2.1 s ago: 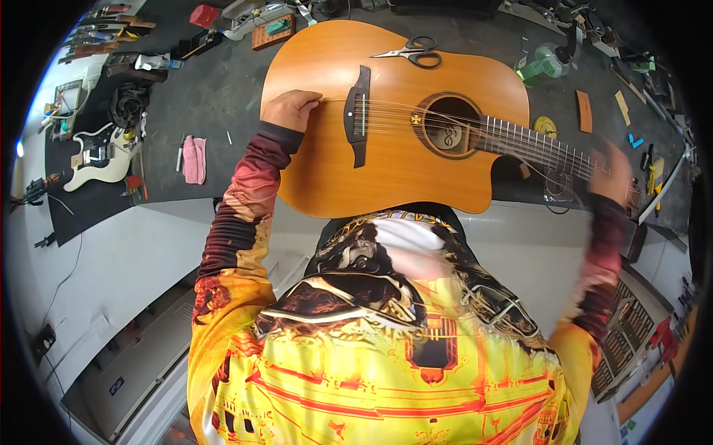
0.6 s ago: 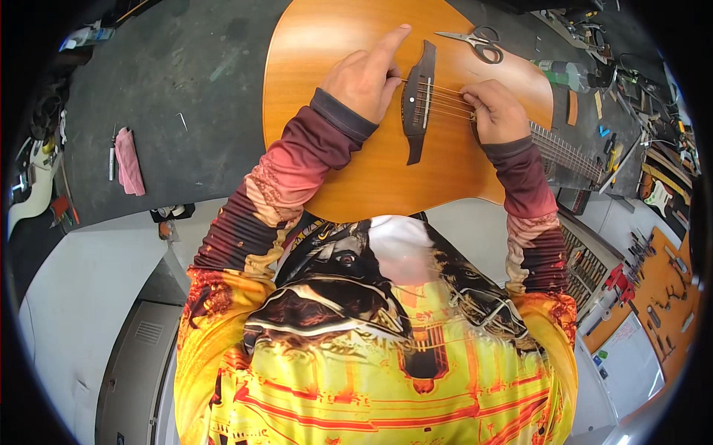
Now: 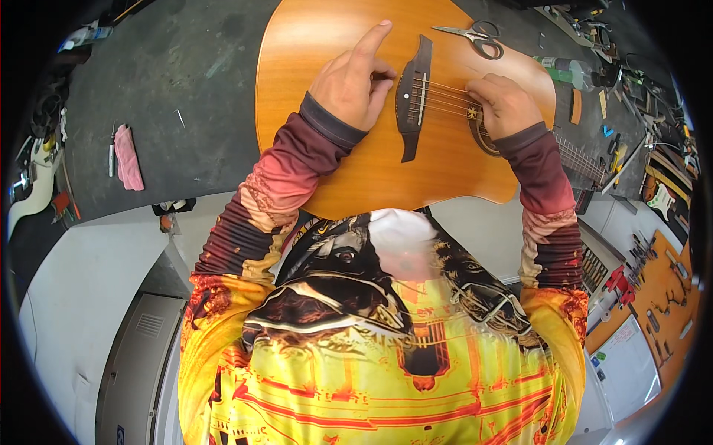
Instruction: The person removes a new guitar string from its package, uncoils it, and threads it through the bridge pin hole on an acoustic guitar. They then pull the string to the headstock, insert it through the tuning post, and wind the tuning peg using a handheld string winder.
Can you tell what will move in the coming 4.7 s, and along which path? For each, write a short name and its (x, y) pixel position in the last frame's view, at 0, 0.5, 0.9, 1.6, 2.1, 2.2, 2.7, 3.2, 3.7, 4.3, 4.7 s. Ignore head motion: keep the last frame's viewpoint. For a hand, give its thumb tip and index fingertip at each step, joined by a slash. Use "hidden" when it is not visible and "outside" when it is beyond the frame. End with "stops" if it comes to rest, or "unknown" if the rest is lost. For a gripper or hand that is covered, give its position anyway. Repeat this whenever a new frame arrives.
bronze guitar string: (457, 90) (488, 95) (510, 101) (398, 24) (370, 41) (370, 43) (319, 72) (287, 78) (290, 73) (290, 72) (298, 70)
left hand: (384, 77)/(386, 22) (399, 81)/(383, 13) (391, 66)/(379, 5) (170, 57)/(142, 58) (118, 102)/(111, 96) (116, 107)/(108, 101) (432, 84)/(433, 68) (385, 95)/(383, 92) (394, 93)/(394, 89) (396, 94)/(395, 90) (414, 98)/(413, 86)
right hand: (483, 94)/(472, 90) (510, 102)/(505, 97) (562, 133)/(560, 129) (574, 107)/(574, 105) (538, 88)/(537, 86) (527, 87)/(525, 85) (488, 95)/(486, 93) (451, 112)/(450, 113) stops

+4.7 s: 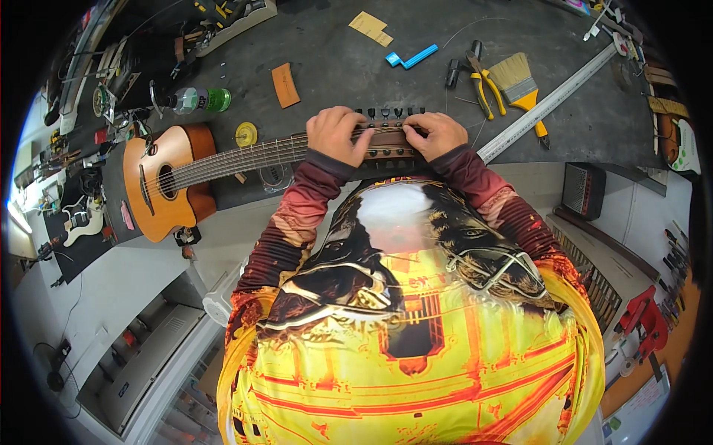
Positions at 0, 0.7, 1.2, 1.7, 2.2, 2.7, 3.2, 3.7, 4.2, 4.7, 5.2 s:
yellow-handled cutting pliers: (485, 86) (485, 86) (485, 86) (485, 86) (478, 82) (481, 113) (420, 169) (416, 160) stops
left hand: (368, 132)/(362, 123) (389, 133)/(386, 127) (388, 133)/(385, 127) (389, 132)/(387, 126) (389, 132)/(387, 126) (389, 132)/(387, 125) (392, 131)/(391, 124) stops
right hand: (406, 130)/(409, 126) (398, 133)/(400, 127) (401, 132)/(403, 127) (403, 134)/(404, 129) (472, 88)/(490, 72) (477, 109)/(475, 109) (413, 190)/(408, 183) (409, 180)/(402, 173) (409, 178)/(402, 171) (405, 170)/(409, 168) (407, 168)/(412, 167)

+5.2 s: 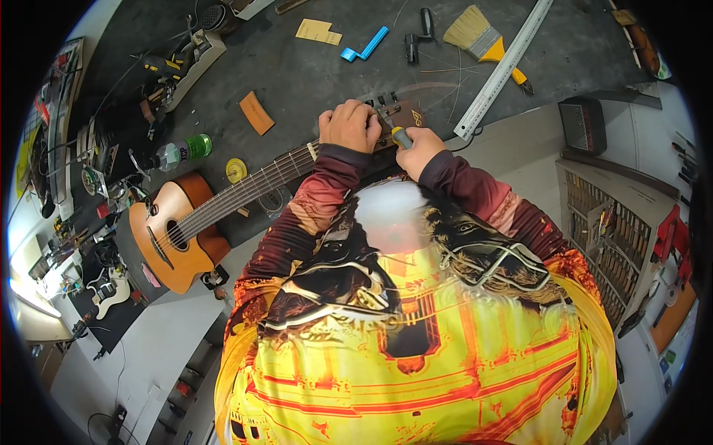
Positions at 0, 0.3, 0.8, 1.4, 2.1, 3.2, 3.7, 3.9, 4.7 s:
bronze guitar string: (271, 168) (269, 169) (241, 197) (243, 244) (245, 241) (228, 236) (224, 238) (224, 241) (245, 230)
yellow-handled cutting pliers: (398, 133) (428, 88) (456, 52) (472, 45) (491, 41) (454, 63) (436, 69) (435, 71) hidden
left hand: (374, 119)/(370, 113) (373, 118)/(369, 112) (347, 155)/(344, 146) (335, 170)/(331, 157) (349, 166)/(341, 145) (312, 184)/(317, 170) (302, 188)/(306, 175) (303, 188)/(309, 174) (352, 130)/(358, 122)
right hand: (397, 151)/(402, 149) (423, 106)/(431, 102) (464, 68)/(467, 53) (482, 64)/(486, 47) (497, 60)/(506, 43) (461, 84)/(468, 65) (445, 91)/(452, 72) (446, 91)/(453, 73) (430, 34)/(423, 16)

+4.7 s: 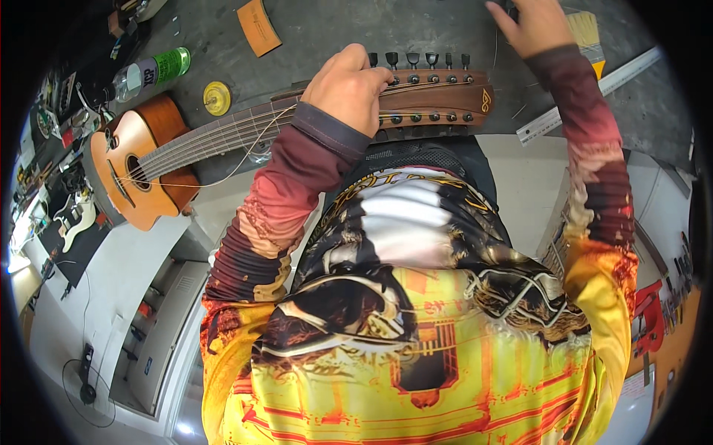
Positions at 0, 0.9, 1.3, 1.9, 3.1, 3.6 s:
bronze guitar string: (221, 181) (204, 70) (201, 69) (198, 79) (206, 92) (183, 96)
blue string winder: outside outside outside (428, 7) (389, 94) (369, 96)
left hand: (376, 82)/(386, 75) (347, 99)/(356, 88) (349, 102)/(358, 88) (356, 104)/(351, 87) (376, 130)/(370, 105) (375, 122)/(347, 108)
right hand: (501, 8)/outside (473, 30)/(472, 11) (489, 28)/(489, 10) (458, 13)/outside (408, 83)/(410, 78) (394, 79)/(398, 62)

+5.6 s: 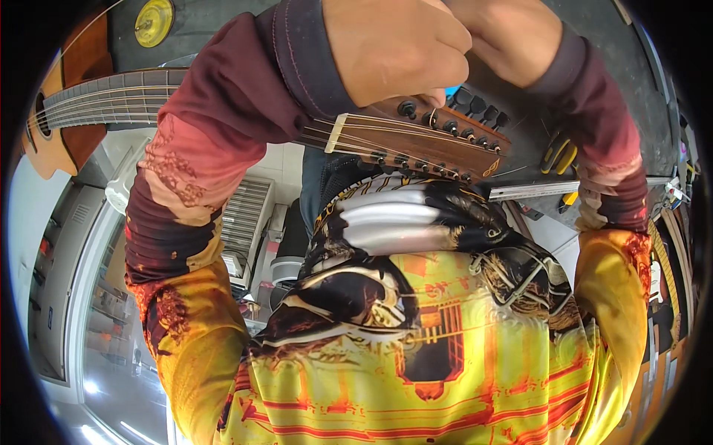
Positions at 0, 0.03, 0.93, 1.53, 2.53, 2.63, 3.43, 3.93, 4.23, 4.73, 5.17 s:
blue string winder: (452, 90) (453, 90) (503, 96) (505, 71) (504, 73) (504, 74) (507, 85) (498, 69) (493, 59) (487, 58) (482, 57)
left hand: (441, 90)/(437, 78) (442, 90)/(438, 77) (450, 89)/(442, 73) (443, 93)/(436, 80) (444, 102)/(438, 86) (442, 100)/(437, 85) (442, 100)/(432, 84) (444, 103)/(435, 91) (441, 102)/(430, 89) (447, 105)/(434, 92) (434, 107)/(422, 95)
right hand: (455, 43)/(452, 29) (459, 46)/(455, 32) (515, 75)/(492, 62) (503, 76)/(477, 51) (483, 70)/(473, 55) (495, 78)/(482, 64) (497, 80)/(483, 64) (480, 73)/(462, 52) (480, 75)/(467, 53) (471, 67)/(457, 48) (480, 72)/(473, 55)

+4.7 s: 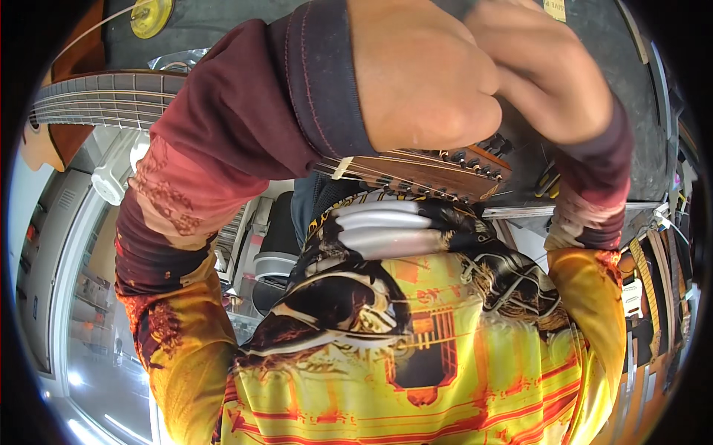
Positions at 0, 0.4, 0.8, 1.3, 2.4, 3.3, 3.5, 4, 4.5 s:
bronze guitar string: (106, 20) (111, 11) (126, 12) outside (153, 45) (171, 87) (173, 89) (172, 92) (176, 104)
blue string winder: (504, 75) (499, 74) (495, 73) hidden (473, 108) (486, 118) (488, 120) (477, 98) (468, 100)
left hand: (464, 116)/(453, 101) (449, 116)/(440, 102) (456, 116)/(445, 105) (446, 109)/(439, 100) (406, 121)/(410, 102) (397, 164)/(382, 174) (400, 161)/(383, 170) (399, 167)/(399, 161) (400, 176)/(393, 165)
right hand: (488, 82)/(476, 61) (495, 88)/(490, 70) (487, 86)/(484, 60) (483, 84)/(478, 62) (503, 113)/(492, 96) (526, 128)/(513, 108) (530, 132)/(517, 111) (499, 92)/(487, 68) (484, 89)/(479, 61)

